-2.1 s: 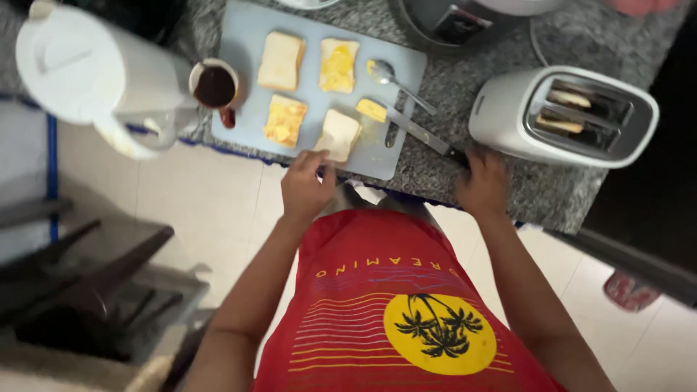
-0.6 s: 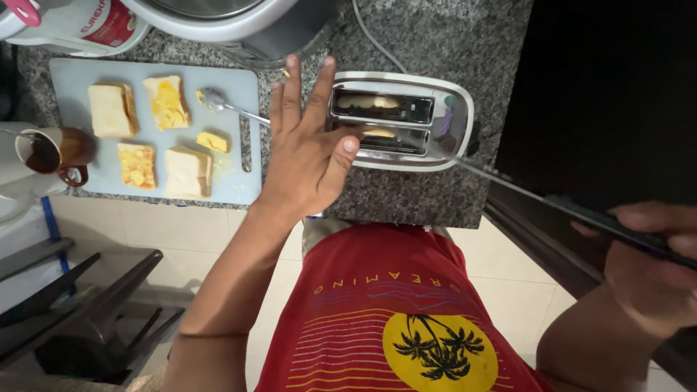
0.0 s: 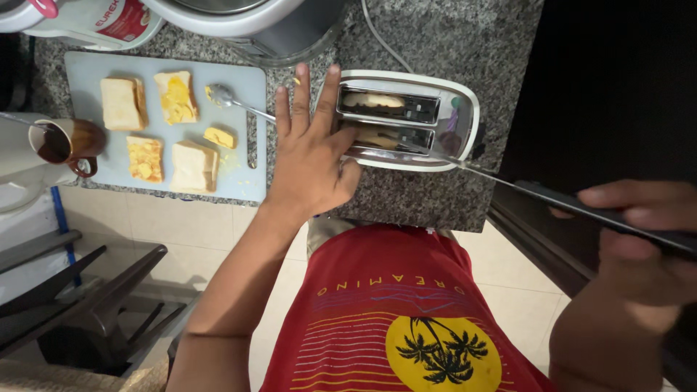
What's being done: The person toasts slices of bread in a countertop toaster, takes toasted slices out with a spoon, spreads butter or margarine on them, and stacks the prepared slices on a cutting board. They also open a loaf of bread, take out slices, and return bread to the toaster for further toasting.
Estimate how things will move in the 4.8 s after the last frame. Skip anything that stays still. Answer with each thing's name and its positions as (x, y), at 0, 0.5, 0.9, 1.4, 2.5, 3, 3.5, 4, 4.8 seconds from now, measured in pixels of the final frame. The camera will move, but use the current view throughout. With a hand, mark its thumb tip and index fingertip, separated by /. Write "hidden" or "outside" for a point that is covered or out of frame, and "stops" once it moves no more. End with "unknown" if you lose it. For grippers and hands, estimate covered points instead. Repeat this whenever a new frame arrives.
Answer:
black-handled knife: (523, 187) (524, 199) (523, 206) (499, 194) (461, 177) (421, 203) (412, 214) (433, 246) (214, 152)
metal spoon: (246, 107) (246, 107) (246, 107) (246, 107) (220, 101) (332, 147) (348, 155) (348, 158) (194, 107)
pale toast slice: (376, 139) (376, 139) (376, 139) (376, 139) (376, 139) (376, 139) (355, 129) (368, 129) (227, 71)
left hand: (348, 159)/(355, 136) (364, 161)/(382, 141) (367, 160)/(385, 139) (333, 162)/(339, 141) (224, 108)/(219, 102) (323, 154)/(331, 153) (338, 162)/(346, 160) (331, 166)/(340, 163) (184, 116)/(189, 112)
right hand: (633, 249)/(631, 218) (624, 266)/(630, 234) (612, 275)/(619, 239) (577, 267)/(584, 246) (538, 235)/(553, 212) (453, 256)/(476, 236) (432, 273)/(456, 252) (459, 330)/(487, 311) (246, 209)/(238, 194)

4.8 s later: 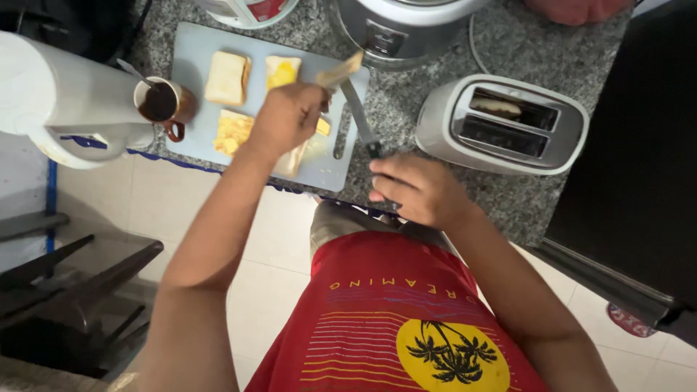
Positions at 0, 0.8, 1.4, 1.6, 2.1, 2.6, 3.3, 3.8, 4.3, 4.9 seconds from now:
black-handled knife: (368, 139) (668, 179) outside outside (558, 197) (397, 177) (370, 141) (268, 143) stops
metal spoon: (325, 96) (497, 109) (523, 112) (543, 109) (413, 112) (301, 63) (260, 55) (225, 154) (270, 128) (356, 126)
pale toast slice: (340, 71) (338, 55) stops
pale toast slice: (514, 113) (514, 113) (523, 114) (544, 114) (464, 58) (392, 111) (392, 111) (362, 98) (329, 101) (329, 101)
left hand: (314, 103)/(323, 99) (486, 106)/(500, 103) (499, 131)/(513, 127) (509, 130)/(529, 125) (394, 117)/(398, 114) (308, 63)/(301, 69) (264, 76)/(262, 68) (235, 161)/(232, 152) (279, 162)/(277, 142) (241, 165)/(178, 145)
right hand: (376, 201)/(379, 184) outside (670, 246)/outside outside (627, 332)/(652, 292) (435, 226)/(443, 227) (393, 167)/(394, 156) (366, 104)/(360, 83) (310, 160)/(308, 150) (361, 154)/(359, 145)

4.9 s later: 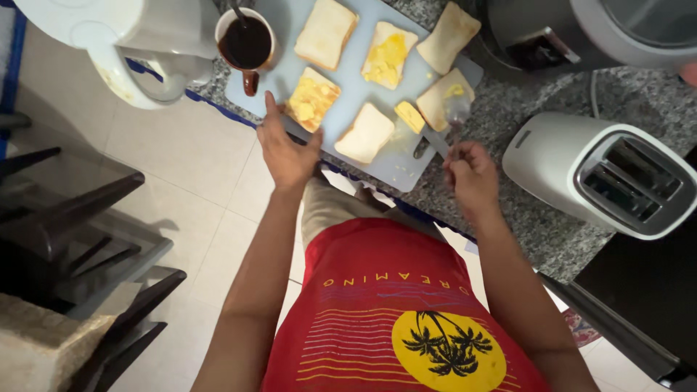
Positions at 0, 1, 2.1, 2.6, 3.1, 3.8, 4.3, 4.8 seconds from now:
metal spoon: (454, 131) (472, 95) (416, 55) (421, 86) (434, 105) (418, 101) (424, 97) (420, 85)
pale toast slice: (444, 100) (452, 98) (390, 82) stops
pale toast with bright yellow butter: (389, 54) (405, 63) (328, 55) (375, 50) (388, 52) (368, 53) (362, 64) (384, 25)
left hand: (322, 135)/(265, 93) (390, 36)/(384, 29) (294, 45)/(321, 34) (347, 27)/(358, 24) (360, 33)/(366, 28) (333, 37)/(341, 30) (332, 47)/(338, 41) outside
right hand: (450, 159)/(449, 150) (468, 109)/(477, 107) (413, 70)/(424, 69) (432, 95)/(436, 91) (437, 110)/(439, 103) (437, 108)/(433, 103) (432, 114)/(427, 106) (436, 114)/(430, 95)

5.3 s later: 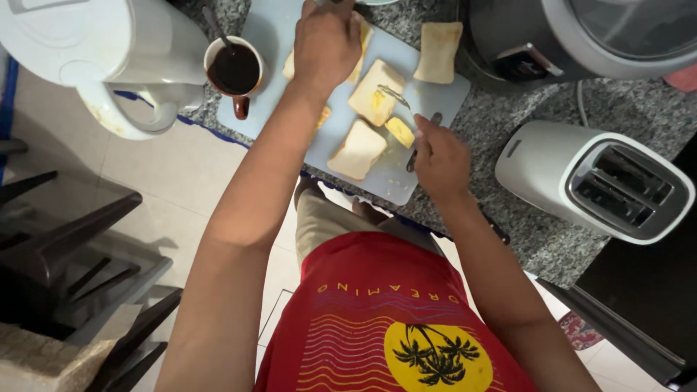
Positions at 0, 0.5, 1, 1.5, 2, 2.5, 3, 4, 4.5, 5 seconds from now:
metal spoon: (407, 106) (358, 128) (386, 134) (401, 114) (386, 125) (394, 106) (401, 103) (395, 106) (418, 111) (375, 118)
pale toast slice: (377, 93) (377, 93) (377, 93) (377, 93) (377, 93) (377, 93) (377, 93) (364, 94) (366, 94) (362, 88)
pale toast with bright yellow butter: (360, 46) (315, 65) stops
golden-brown buttered toast: (323, 115) (301, 119) (302, 134) (341, 92) (341, 90) (307, 83) (299, 111) (270, 129) stops
left hand: (356, 17)/(354, 4) (311, 148)/(267, 110) (292, 144)/(263, 108) (303, 67)/(339, 44) (305, 63)/(340, 44) (275, 63)/(302, 38) (270, 97)/(292, 78) (373, 126)/(342, 85) (367, 124)/(343, 82) (364, 120)/(341, 85)
right hand: (419, 132)/(416, 120) (374, 142)/(370, 132) (396, 148)/(394, 140) (408, 122)/(405, 109) (398, 136)/(392, 125) (404, 123)/(402, 112) (411, 123)/(408, 112) (404, 128)/(401, 116) (425, 128)/(425, 118) (383, 129)/(383, 120)

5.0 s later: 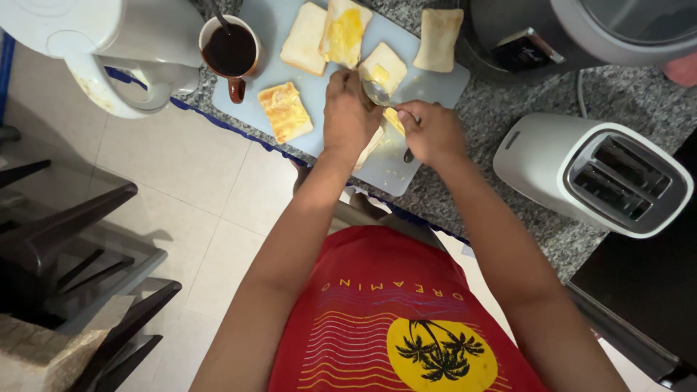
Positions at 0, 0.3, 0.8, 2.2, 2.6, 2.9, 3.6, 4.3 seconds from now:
metal spoon: (392, 105) (399, 100) (391, 100) (392, 107) (400, 107) (393, 105) (434, 81) (449, 108)
left hand: (380, 107)/(358, 70) (381, 110)/(360, 70) (379, 106)/(354, 62) (380, 110)/(351, 58) (377, 112)/(352, 61) (376, 107)/(352, 57) (377, 104)/(354, 58) (377, 99)/(372, 40)
right hand: (401, 115)/(400, 106) (409, 109)/(409, 102) (400, 108)/(399, 101) (407, 111)/(406, 107) (409, 108)/(407, 105) (412, 110)/(409, 109) (441, 94)/(448, 87) (453, 123)/(458, 113)

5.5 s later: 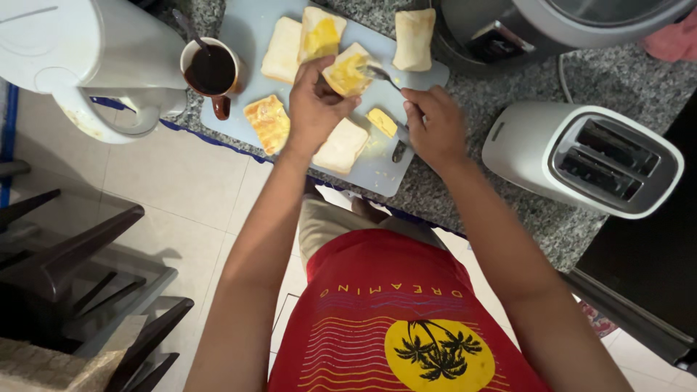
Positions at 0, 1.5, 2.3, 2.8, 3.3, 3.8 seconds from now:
metal spoon: (394, 85) (386, 107) (394, 80) (391, 97) (417, 104) (402, 100)
pale toast slice: (350, 71) (367, 80) stops
left hand: (356, 98)/(334, 58) (360, 114)/(341, 70) (360, 114)/(336, 70) (362, 114)/(334, 71) (361, 115)/(334, 71) (367, 114)/(340, 77)
right hand: (406, 106)/(404, 95) (407, 114)/(401, 105) (403, 104)/(397, 92) (407, 105)/(406, 99) (426, 116)/(426, 109) (415, 116)/(414, 109)

